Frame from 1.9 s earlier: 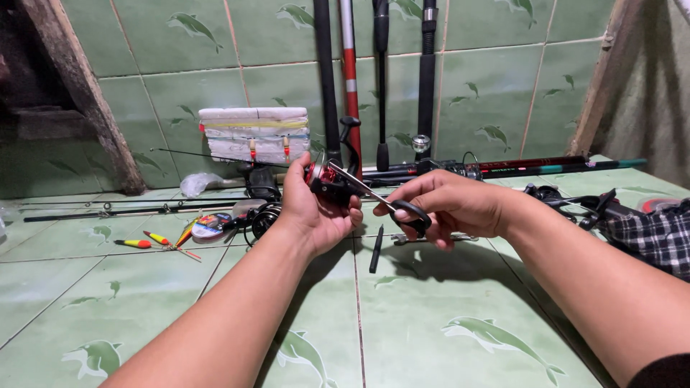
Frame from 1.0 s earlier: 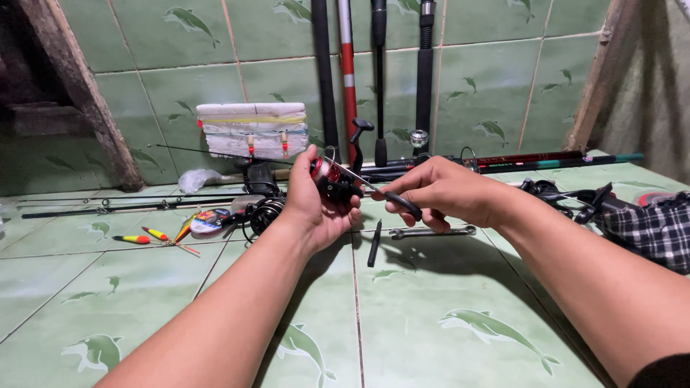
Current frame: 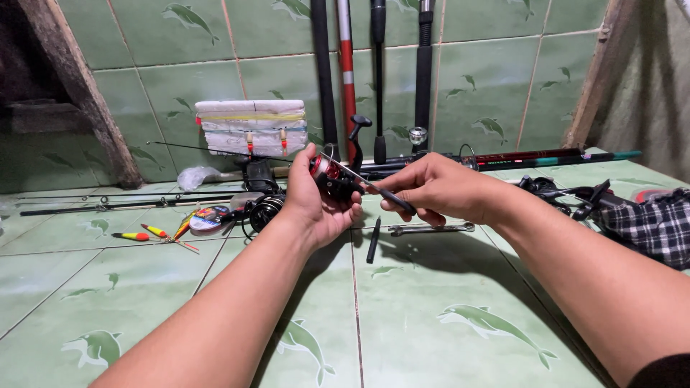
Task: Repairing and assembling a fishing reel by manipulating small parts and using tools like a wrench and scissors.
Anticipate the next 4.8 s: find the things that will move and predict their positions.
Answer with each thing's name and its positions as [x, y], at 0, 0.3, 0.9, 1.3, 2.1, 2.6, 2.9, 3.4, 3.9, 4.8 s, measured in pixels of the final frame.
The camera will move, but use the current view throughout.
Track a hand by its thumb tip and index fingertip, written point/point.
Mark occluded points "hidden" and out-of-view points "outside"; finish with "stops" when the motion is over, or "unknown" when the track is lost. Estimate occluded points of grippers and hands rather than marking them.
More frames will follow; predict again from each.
red and black spinning reel: [334, 178] [336, 177] [353, 204] [363, 193] [375, 201] stops
black-handled scissors: [379, 191] [422, 198] [442, 204] [434, 186] [629, 173] outside outside hidden hidden hidden
black and white plaid cloth: [651, 226] [651, 226] [651, 226] [651, 226] [651, 226] outside outside [676, 235] stops
left hand: [309, 140]/[352, 173] [311, 142]/[349, 170] [366, 183]/[354, 186] [374, 191]/[362, 177] [601, 188]/[588, 193] outside/[664, 259] outside/[686, 272] [632, 250]/[626, 244] [400, 192]/[406, 196] [547, 175]/[549, 183]
right hand: [387, 209]/[373, 198] [433, 216]/[415, 204] [457, 221]/[444, 210] [448, 205]/[439, 193] [659, 196]/[658, 200] outside outside outside/[688, 191] [432, 219]/[425, 216] [600, 143]/[588, 147]

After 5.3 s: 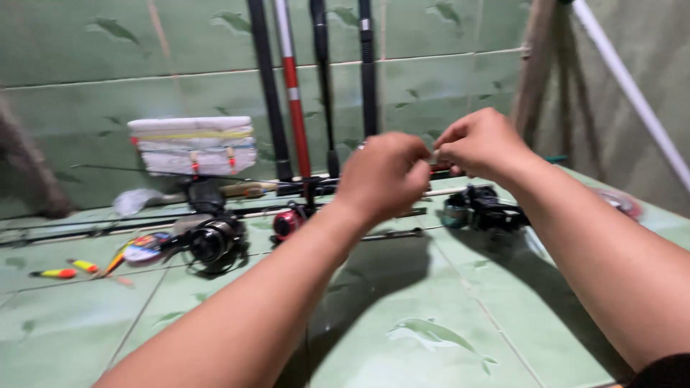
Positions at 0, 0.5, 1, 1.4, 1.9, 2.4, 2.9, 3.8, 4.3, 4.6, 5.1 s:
red and black spinning reel: [291, 223] [267, 237] [279, 217] [291, 198] [291, 206] [298, 201] [300, 201] [293, 210] [274, 193] [276, 196] [275, 207]
left hand: [419, 167]/[423, 168] [279, 198]/[279, 182] [300, 217]/[279, 205] [304, 201]/[286, 154] [276, 169]/[288, 177] [300, 205]/[303, 229] [298, 190]/[302, 226] [291, 192]/[301, 222] [260, 186]/[283, 202] [307, 212]/[295, 195] [269, 188]/[297, 201]
right hand: [449, 155]/[439, 153] [309, 235]/[321, 235] [318, 224]/[323, 225] [335, 194]/[333, 195] [331, 195]/[329, 189] [324, 188]/[326, 177] [323, 188]/[322, 182] [322, 190]/[318, 187] [312, 197]/[320, 185] [322, 182]/[325, 170] [318, 183]/[318, 175]

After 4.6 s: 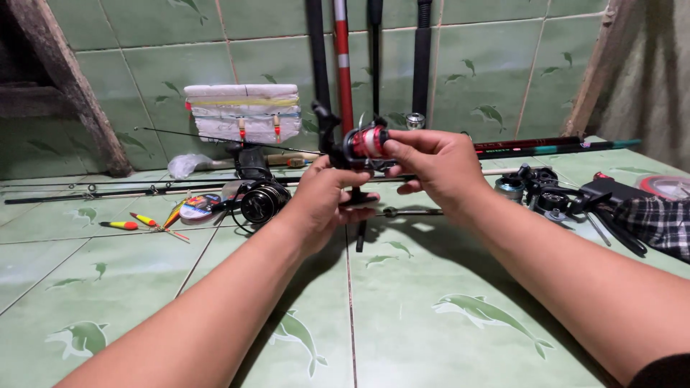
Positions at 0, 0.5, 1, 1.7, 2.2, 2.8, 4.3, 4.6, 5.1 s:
red and black spinning reel: [356, 149] [353, 160] [355, 152] [369, 139] [375, 144] [371, 143] [393, 135] [392, 136] [387, 131]
left hand: [369, 176]/[355, 160] [331, 149]/[356, 166] [324, 150]/[362, 168] [362, 153]/[354, 157] [357, 157]/[341, 159] [357, 155]/[338, 161] [370, 166]/[364, 153] [372, 173]/[355, 175] [371, 169]/[359, 161]
right hand: [388, 145]/[389, 134] [384, 146]/[382, 139] [371, 177]/[369, 174] [389, 152]/[383, 151] [390, 158]/[385, 155] [388, 147]/[386, 147] [412, 142]/[421, 171] [411, 143]/[422, 172] [408, 129]/[422, 166]

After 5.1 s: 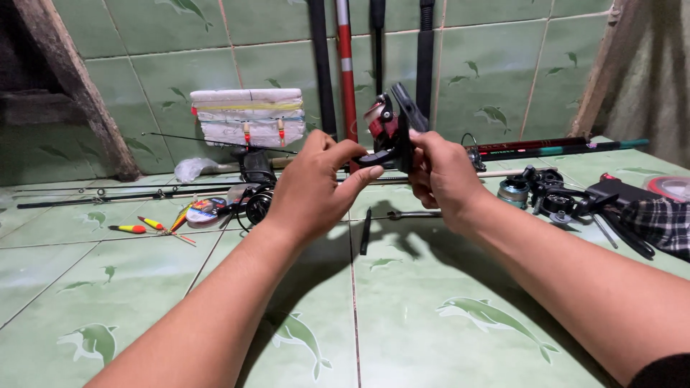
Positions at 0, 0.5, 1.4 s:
red and black spinning reel: [390, 131] [388, 139] [375, 153]
left hand: [375, 171]/[363, 163] [374, 185]/[359, 168] [367, 170]/[364, 195]
right hand: [412, 130]/[426, 167] [403, 136]/[400, 146] [401, 153]/[396, 158]

